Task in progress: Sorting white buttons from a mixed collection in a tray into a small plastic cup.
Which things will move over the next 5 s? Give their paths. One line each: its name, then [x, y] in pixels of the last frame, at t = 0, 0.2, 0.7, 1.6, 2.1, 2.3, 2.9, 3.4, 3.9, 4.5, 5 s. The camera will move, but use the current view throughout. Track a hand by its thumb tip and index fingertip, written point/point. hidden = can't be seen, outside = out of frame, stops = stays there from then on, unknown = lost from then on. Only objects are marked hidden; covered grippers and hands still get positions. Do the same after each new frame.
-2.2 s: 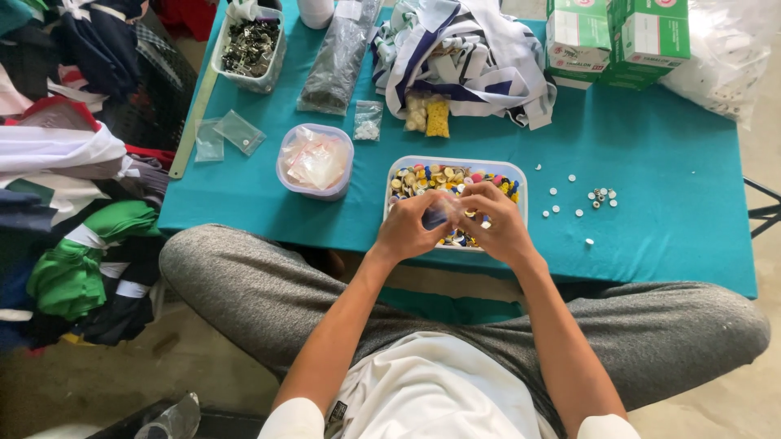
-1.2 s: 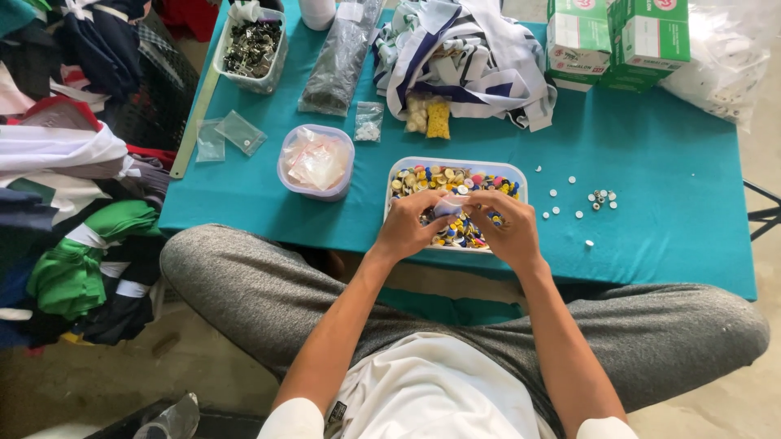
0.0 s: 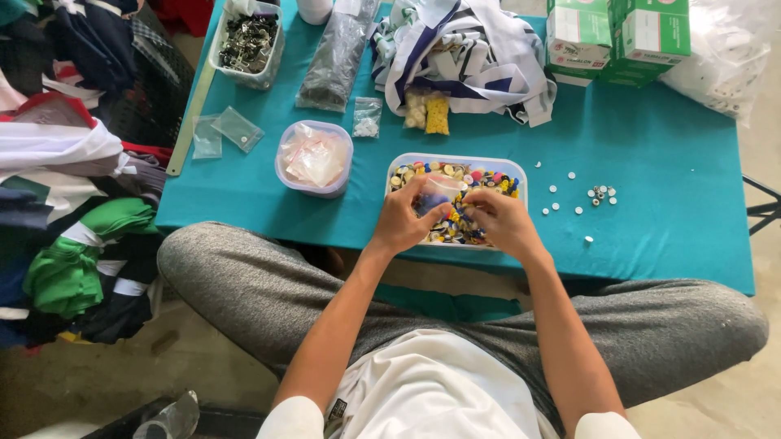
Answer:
small clear plastic bag of blue buttons: [438, 195] [435, 199] [427, 196] [433, 201] [441, 208] [442, 211] [437, 201] [438, 204] stops
left hand: [454, 207]/[440, 184] [458, 214]/[443, 179] [445, 197]/[440, 182] [452, 203]/[444, 183] [458, 217]/[450, 191] [463, 222]/[454, 198] [460, 214]/[448, 182] [457, 212]/[445, 186] [459, 213]/[447, 190] [460, 217]/[446, 190] [458, 214]/[451, 195]
right hand: [468, 213]/[462, 200] [479, 197]/[469, 190] [484, 199]/[477, 182] [461, 205]/[454, 200] [463, 202]/[465, 189] [460, 207]/[458, 196] [458, 216]/[454, 208] [478, 195]/[470, 184] [484, 197]/[475, 181] [467, 206]/[464, 198] [471, 202]/[469, 194]

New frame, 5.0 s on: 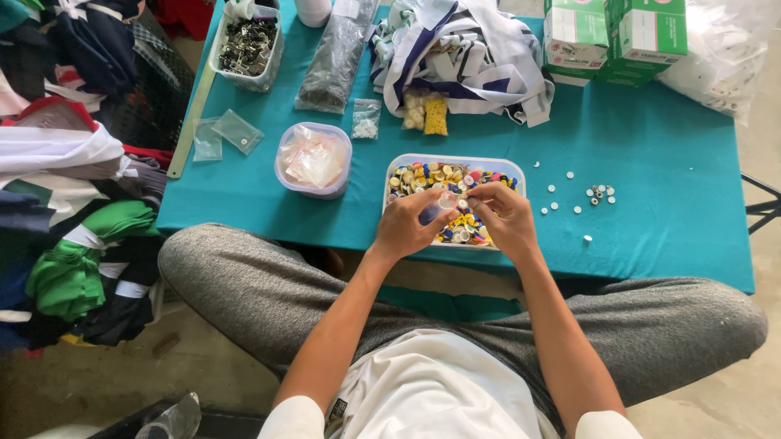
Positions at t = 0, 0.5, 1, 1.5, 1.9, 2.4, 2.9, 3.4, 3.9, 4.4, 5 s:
small clear plastic bag of blue buttons: [438, 207] [440, 212] [442, 208] [442, 206] [441, 205] [438, 200] [436, 199] [437, 198] [434, 197] [430, 199] [426, 197]
left hand: [457, 214]/[450, 194] [461, 224]/[457, 194] [459, 217]/[453, 189] [454, 217]/[456, 192] [458, 219]/[453, 194] [453, 211]/[445, 188] [451, 207]/[446, 186] [458, 211]/[446, 184] [456, 203]/[439, 194] [454, 209]/[441, 184] [448, 199]/[441, 187]
right hand: [470, 202]/[468, 193] [460, 204]/[456, 202] [458, 208]/[459, 201] [459, 206]/[459, 198] [461, 205]/[458, 197] [482, 190]/[481, 171] [476, 194]/[473, 175] [456, 219]/[455, 202] [466, 209]/[460, 202] [466, 208]/[464, 202] [474, 205]/[468, 195]

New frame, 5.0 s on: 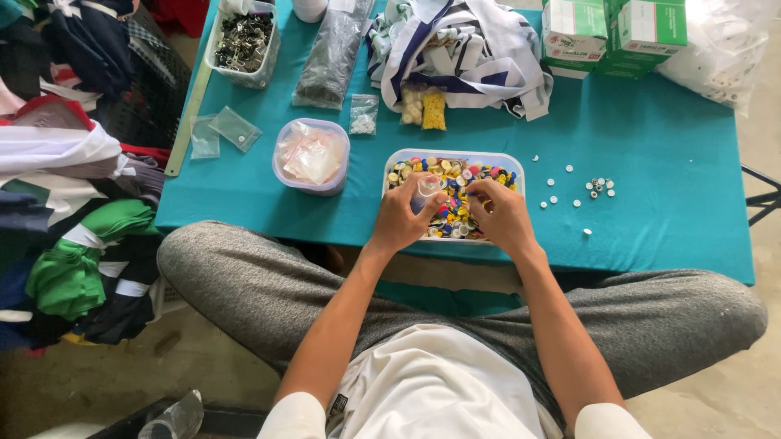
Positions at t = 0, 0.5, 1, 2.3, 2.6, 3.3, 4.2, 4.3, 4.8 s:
small clear plastic bag of blue buttons: [425, 193] [426, 193] [426, 194] [440, 203] [444, 204] [443, 203] [434, 192] stops
left hand: [447, 195]/[439, 183] [446, 194]/[440, 182] [446, 195]/[441, 183] [459, 217]/[455, 186] [452, 218]/[453, 193] [449, 215]/[447, 204] [456, 196]/[436, 200] [454, 200]/[441, 182] [453, 202]/[439, 179]
right hand: [472, 201]/[466, 190] [490, 188]/[480, 178] [474, 197]/[471, 193] [453, 204]/[452, 191] [461, 204]/[460, 197] [466, 205]/[457, 198] [475, 198]/[471, 176] [461, 214]/[457, 190] [465, 207]/[456, 195]

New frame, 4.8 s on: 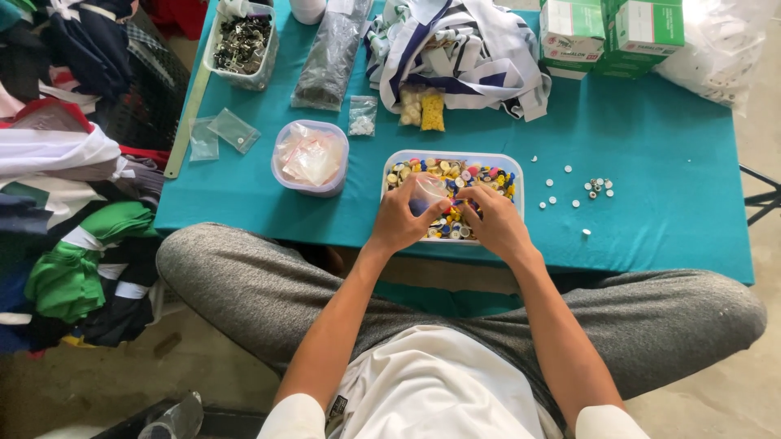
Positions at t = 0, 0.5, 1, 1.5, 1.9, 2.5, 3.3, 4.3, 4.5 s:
left hand: [453, 203]/[438, 180] [448, 197]/[439, 184] [448, 197]/[438, 184] [450, 198]/[440, 186] [450, 198]/[440, 186] [454, 203]/[441, 192] [456, 215]/[450, 202] [444, 207]/[435, 191] [443, 199]/[440, 187]
right hand: [464, 207]/[455, 196] [465, 201]/[461, 193] [461, 201]/[465, 206] [483, 186]/[474, 179] [479, 191]/[471, 181] [469, 196]/[466, 187] [469, 190]/[464, 184] [458, 205]/[454, 195] [466, 199]/[464, 189]

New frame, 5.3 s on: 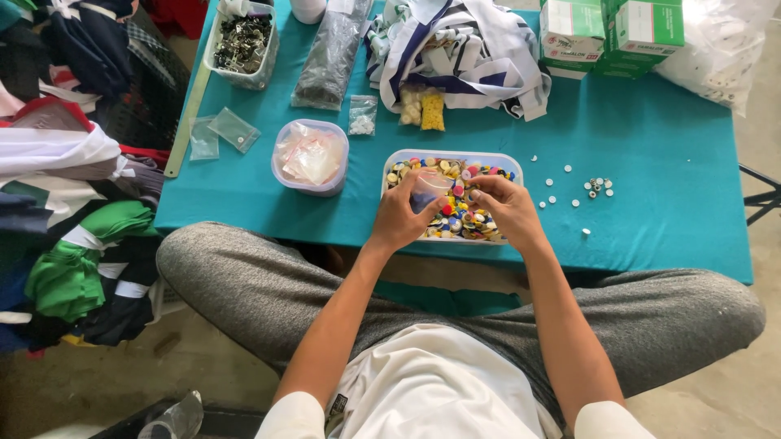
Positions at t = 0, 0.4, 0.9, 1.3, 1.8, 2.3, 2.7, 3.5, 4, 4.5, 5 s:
left hand: [449, 199]/[436, 172] [448, 201]/[436, 174] [448, 202]/[436, 175] [453, 207]/[440, 175] [452, 202]/[446, 190] [455, 211]/[450, 197] [452, 201]/[440, 202] stops
right hand: [472, 193]/[469, 179] [477, 194]/[466, 185] [463, 202]/[460, 186] [470, 190]/[467, 184] [478, 187]/[471, 180] [452, 196]/[446, 191] [447, 201]/[441, 186] [480, 186]/[470, 177] [465, 196]/[463, 179] [473, 191]/[470, 177] [480, 196]/[473, 170]

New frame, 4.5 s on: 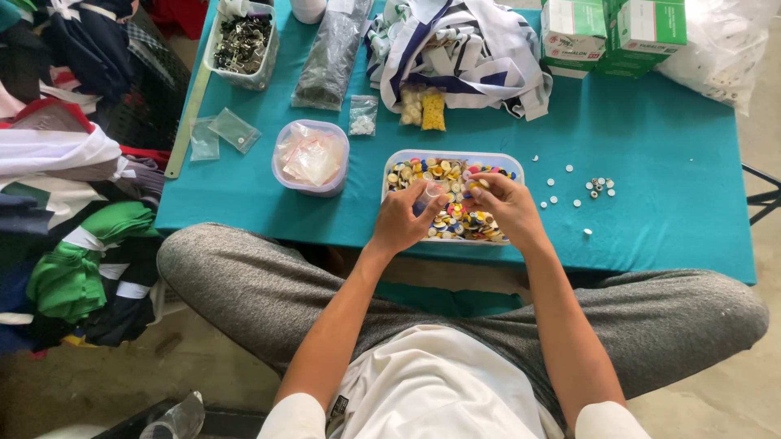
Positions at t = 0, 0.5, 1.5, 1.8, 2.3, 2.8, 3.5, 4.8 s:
left hand: [449, 196]/[436, 202] [447, 195]/[438, 199] [449, 196]/[439, 200] [448, 195]/[439, 201] [450, 196]/[439, 200] [455, 207]/[452, 196] [456, 211]/[449, 198] [447, 200]/[434, 191]
right hand: [474, 191]/[471, 176] [482, 196]/[474, 170] [483, 182]/[479, 177] [475, 193]/[472, 178] [473, 193]/[461, 185] [463, 198]/[462, 182] [475, 185]/[466, 179] [468, 197]/[464, 192]

